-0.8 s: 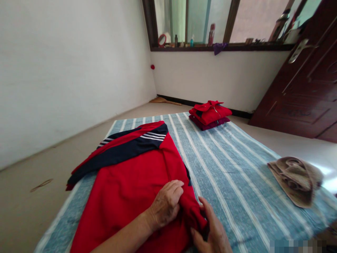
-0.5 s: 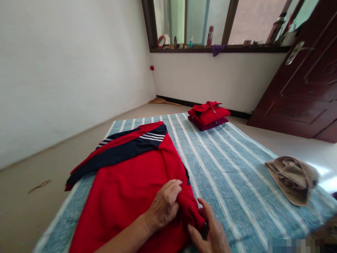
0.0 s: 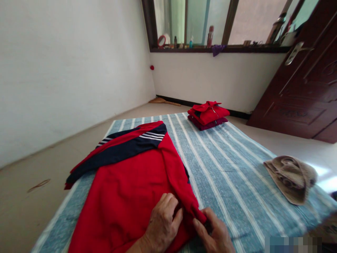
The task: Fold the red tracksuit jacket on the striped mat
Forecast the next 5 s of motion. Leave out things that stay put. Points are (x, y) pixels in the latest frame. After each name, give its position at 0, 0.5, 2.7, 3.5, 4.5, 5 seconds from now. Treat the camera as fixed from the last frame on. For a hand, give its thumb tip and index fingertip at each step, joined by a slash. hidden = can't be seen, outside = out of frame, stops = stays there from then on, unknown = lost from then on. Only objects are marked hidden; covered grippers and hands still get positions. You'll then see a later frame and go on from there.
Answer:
red tracksuit jacket with navy striped sleeves: (137, 186) (137, 187) (134, 184) (133, 181) (132, 177) (132, 176)
right hand: (195, 221)/(197, 226) (201, 227)/(203, 234) (184, 227)/(178, 229) (180, 217)/(175, 228) unknown

